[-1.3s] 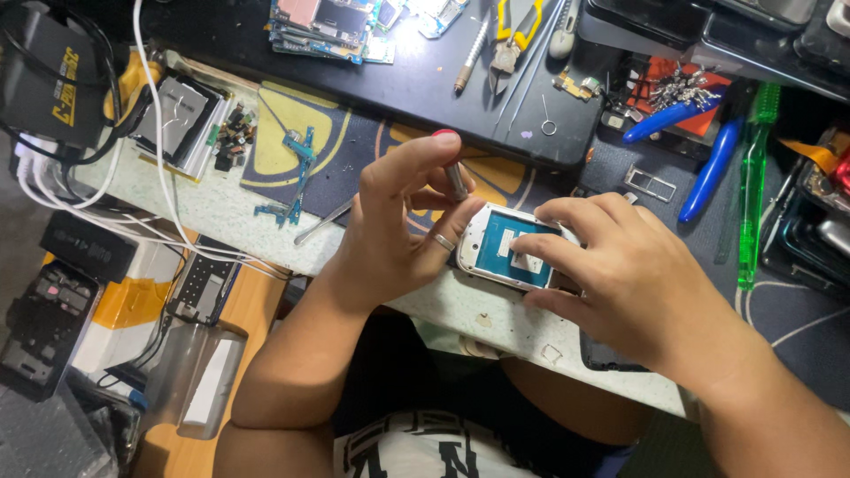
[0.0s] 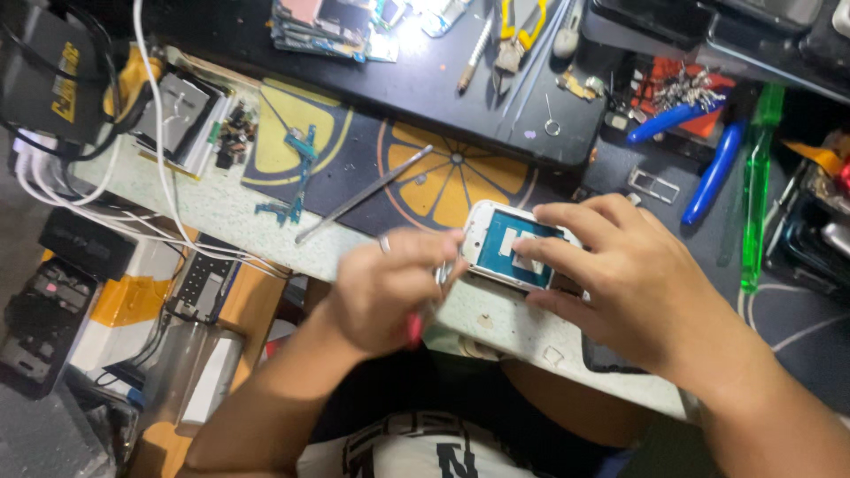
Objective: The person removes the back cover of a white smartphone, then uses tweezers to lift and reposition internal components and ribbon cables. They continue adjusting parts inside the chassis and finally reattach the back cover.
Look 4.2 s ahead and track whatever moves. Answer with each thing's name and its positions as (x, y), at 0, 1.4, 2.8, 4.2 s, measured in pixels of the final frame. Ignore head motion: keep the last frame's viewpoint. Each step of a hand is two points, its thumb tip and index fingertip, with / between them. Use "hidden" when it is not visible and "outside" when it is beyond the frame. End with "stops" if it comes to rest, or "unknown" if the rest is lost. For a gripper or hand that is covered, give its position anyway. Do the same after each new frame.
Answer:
red-capped precision screwdriver: (428, 300) (443, 223) stops
flat metal pry tool: (364, 195) hidden (351, 224) (416, 354)
left hand: (461, 278)/(436, 285) (378, 213)/(359, 211) (391, 225)/(400, 209) (461, 279)/(455, 266)

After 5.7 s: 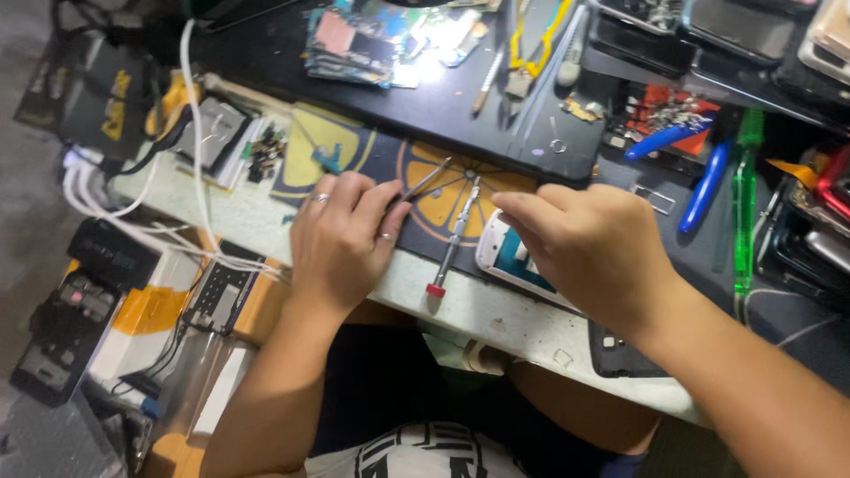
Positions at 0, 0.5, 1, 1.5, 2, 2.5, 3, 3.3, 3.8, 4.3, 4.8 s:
white smartphone: (529, 266) (529, 266) (529, 266) (529, 266) (529, 266) (541, 261) (555, 248) (562, 232) (566, 226) (550, 250) (537, 253)
black phone back cover: (632, 352) (632, 352) (684, 349) (717, 358) (747, 330) (755, 329) (763, 329) stops
left hand: (404, 206)/(395, 187) (405, 209)/(420, 193) (481, 208)/(470, 211) (630, 331)/(660, 314) (499, 283)/(514, 270) (494, 265)/(517, 241) (525, 262)/(522, 218) (534, 228)/(525, 197) (531, 218)/(525, 191) (526, 264)/(527, 240) (521, 266)/(527, 251)
right hand: (510, 221)/(505, 209) (525, 212)/(514, 187) (652, 384)/(679, 325) (664, 385)/(702, 330) (685, 356)/(710, 338) (608, 334)/(612, 258) (624, 303)/(608, 245) (625, 262)/(613, 219) (621, 255)/(615, 214) (575, 284)/(579, 246) (567, 277)/(565, 256)

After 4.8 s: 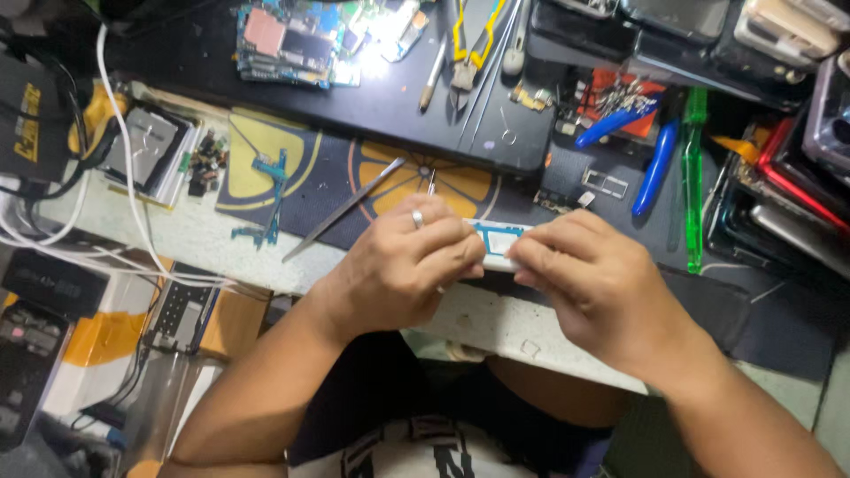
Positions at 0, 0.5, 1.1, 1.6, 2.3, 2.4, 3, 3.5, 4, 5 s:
white smartphone: (498, 247) (499, 222) (531, 245) (535, 267) (501, 232) (505, 236) (509, 228) (510, 222) (516, 217) (512, 228)
red-capped precision screwdriver: (430, 189) (430, 189) (430, 189) (430, 189) (430, 189) (430, 189) (430, 189) (395, 229) stops
flat metal pry tool: (343, 210) (343, 210) (343, 210) (343, 210) (343, 210) (343, 210) (343, 210) (343, 210) (351, 203) (433, 332)
left hand: (475, 267)/(479, 253) (490, 291)/(481, 281) (525, 327)/(523, 301) (486, 332)/(510, 322) (426, 252)/(423, 234) (427, 242)/(425, 228) (423, 263)/(418, 229) (387, 251)/(388, 224) (354, 217)/(344, 195) (467, 306)/(476, 292)
right hand: (524, 274)/(519, 253) (537, 268)/(555, 177) (554, 237)/(534, 187) (556, 246)/(529, 189) (545, 243)/(539, 213) (544, 248)/(545, 221) (545, 239)/(553, 209) (550, 227)/(556, 208) (570, 207)/(551, 197) (529, 256)/(531, 226)

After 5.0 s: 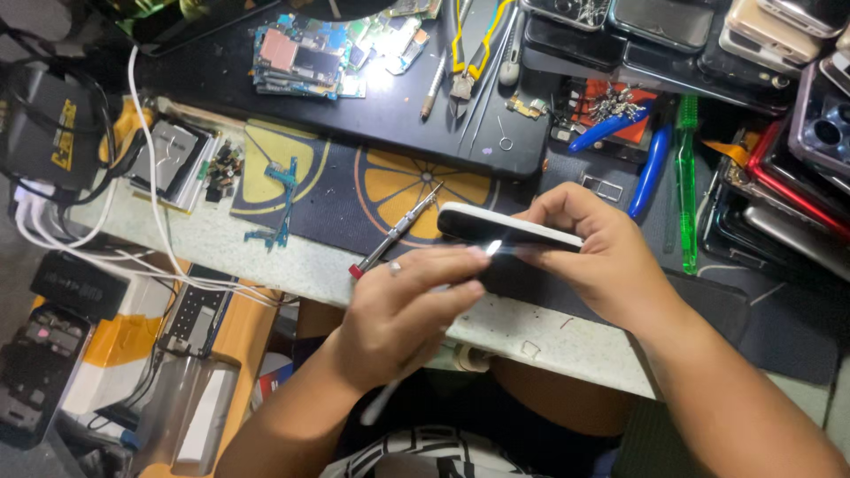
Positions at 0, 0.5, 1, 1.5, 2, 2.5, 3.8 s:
white smartphone: (510, 230) (510, 226) (515, 234) (528, 239) (537, 242) (537, 250) (499, 270)
flat metal pry tool: (432, 325) (462, 330) (479, 325) (484, 338) (496, 322) (485, 220) (387, 244)
left hand: (462, 298)/(470, 284) (500, 288)/(486, 284) (513, 285)/(484, 296) (509, 283)/(505, 274) (509, 273)/(517, 268) (509, 250)/(509, 237) (471, 259)/(445, 254)
right hand: (525, 255)/(526, 227) (528, 256)/(514, 229) (528, 257)/(519, 243) (531, 258)/(518, 245) (537, 266)/(520, 250) (523, 269)/(522, 256) (510, 276)/(504, 273)

